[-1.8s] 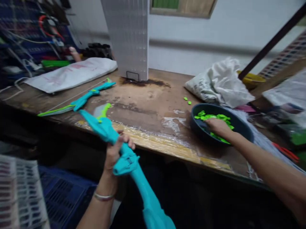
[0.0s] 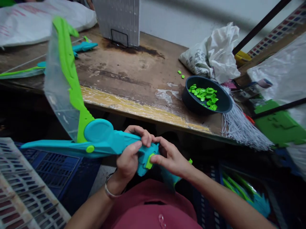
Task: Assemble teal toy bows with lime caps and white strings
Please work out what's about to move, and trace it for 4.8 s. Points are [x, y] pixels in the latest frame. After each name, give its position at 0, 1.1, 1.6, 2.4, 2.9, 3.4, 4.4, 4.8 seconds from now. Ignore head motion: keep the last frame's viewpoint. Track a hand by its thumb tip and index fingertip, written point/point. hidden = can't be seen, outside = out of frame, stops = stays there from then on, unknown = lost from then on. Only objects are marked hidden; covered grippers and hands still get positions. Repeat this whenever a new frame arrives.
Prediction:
teal toy bow with lime limbs: [147, 158] [138, 147] [148, 152] [167, 160] [147, 171] [144, 168] [144, 168] [152, 167]
white string: hidden [222, 127] [222, 125] [182, 144] [177, 158] [204, 165] [200, 164] [196, 167]
small lime cap: [150, 161] [138, 149] [147, 152] [163, 158] hidden hidden hidden hidden
left hand: [142, 141]/[143, 135] [130, 136]/[136, 136] unknown
right hand: [148, 159]/[148, 144] [222, 124]/[225, 126] [223, 124]/[225, 125] [169, 170]/[168, 170] [202, 140]/[198, 139] [216, 153]/[213, 152] [209, 149]/[205, 150] [198, 147]/[200, 144]

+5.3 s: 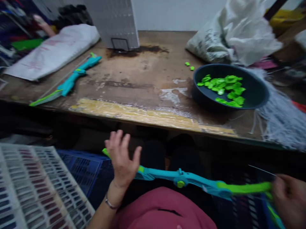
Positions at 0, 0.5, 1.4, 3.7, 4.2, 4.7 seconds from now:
teal toy bow with lime limbs: [169, 178] [182, 178] [173, 190] [191, 174] [193, 177] [195, 180]
white string: [213, 167] [209, 153] [173, 189] [182, 154] [186, 156] [193, 159]
small lime cap: hidden [182, 182] hidden [193, 180] [194, 182] [197, 186]
left hand: [138, 149]/[129, 137] [108, 145]/[119, 148] [101, 170]/[114, 175] [193, 193]/[187, 194] [174, 168]/[170, 170] [99, 146]/[93, 142]

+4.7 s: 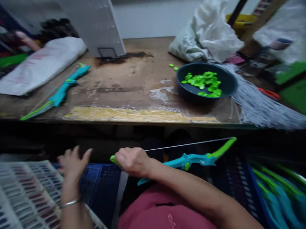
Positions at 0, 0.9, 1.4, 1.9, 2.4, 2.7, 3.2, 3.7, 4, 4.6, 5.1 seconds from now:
teal toy bow with lime limbs: [185, 162] [161, 170] [161, 169] [161, 171] [153, 176] [149, 177] [151, 177] [160, 172] [158, 174] [158, 179] [159, 183]
white string: [182, 145] [154, 158] [169, 149] [165, 154] [160, 158] [158, 159] [159, 157] [162, 155] [165, 155] [156, 154] [158, 164]
small lime cap: [187, 167] hidden hidden hidden hidden hidden hidden hidden hidden [161, 183] [164, 185]
left hand: [96, 147]/[90, 145] [121, 154]/[124, 154] [124, 151]/[128, 153] [127, 145]/[132, 150] [126, 146]/[132, 151] [124, 146]/[132, 150] [124, 145]/[131, 149] [126, 144]/[132, 151] [125, 144]/[130, 150] [126, 145]/[131, 149] [133, 148]/[136, 149]
right hand: [114, 159]/[120, 159] [127, 139]/[121, 144] [126, 150]/[126, 152] [132, 148]/[127, 150] [130, 147]/[128, 149] [131, 148]/[126, 150] [133, 145]/[132, 148] [127, 151]/[124, 149] [135, 149]/[135, 152] [144, 147]/[150, 152] [113, 172]/[112, 166]

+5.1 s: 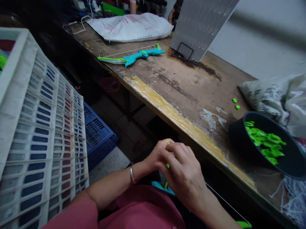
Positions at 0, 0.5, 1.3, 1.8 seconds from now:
white string: [213, 190] [208, 186] [208, 185] [210, 187]
left hand: [177, 150]/[174, 151] [178, 149]/[175, 150] [182, 144]/[176, 146] [181, 144]/[176, 144]
right hand: [160, 159]/[161, 154] [162, 153]/[164, 160] [160, 159]/[158, 164] [169, 150]/[170, 158]

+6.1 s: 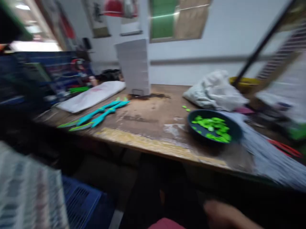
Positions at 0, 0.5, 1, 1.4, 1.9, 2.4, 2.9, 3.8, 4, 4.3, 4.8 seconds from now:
teal toy bow with lime limbs: hidden hidden [94, 130] [150, 146] [157, 163] [160, 160] [163, 167] [164, 168] [163, 169] [161, 170] [161, 173]
small lime cap: hidden hidden hidden [177, 147] [163, 165] [165, 162] [162, 170] [163, 175] [161, 177] stops

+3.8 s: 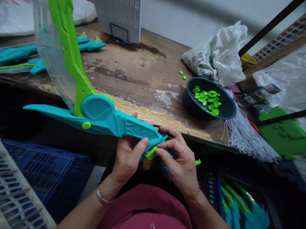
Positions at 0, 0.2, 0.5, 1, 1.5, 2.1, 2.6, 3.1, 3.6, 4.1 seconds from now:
teal toy bow with lime limbs: [154, 144] [152, 145] [150, 147] [149, 149] [148, 150] [136, 143] [144, 132] [144, 134] [145, 137] [147, 138]
small lime cap: [152, 153] [149, 155] [149, 156] [149, 157] [146, 156] [141, 138] hidden hidden hidden hidden
left hand: [148, 139]/[132, 113] [148, 139]/[133, 113] [145, 140]/[133, 116] [151, 161]/[144, 132] [146, 157]/[144, 140] [133, 139]/[137, 130] [141, 134]/[143, 129] [143, 136]/[143, 133] [144, 139]/[143, 136] [146, 141]/[145, 136]
right hand: [156, 149]/[158, 150] [153, 152]/[159, 149] [154, 152]/[157, 143] [153, 152]/[158, 136] [150, 154]/[152, 145] [171, 104]/[172, 107] [200, 100]/[199, 101] [204, 98]/[199, 97] [192, 101]/[191, 101] [192, 94]/[191, 94]

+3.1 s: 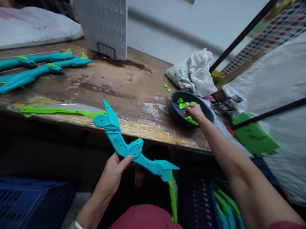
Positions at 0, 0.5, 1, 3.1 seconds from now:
teal toy bow with lime limbs: [134, 150] [135, 153] [138, 155] [129, 168]
small lime cap: hidden [177, 108] [177, 106] [130, 169]
right hand: [188, 109]/[183, 108] [178, 112]/[177, 112] [176, 108]/[175, 107] [210, 138]/[211, 140]

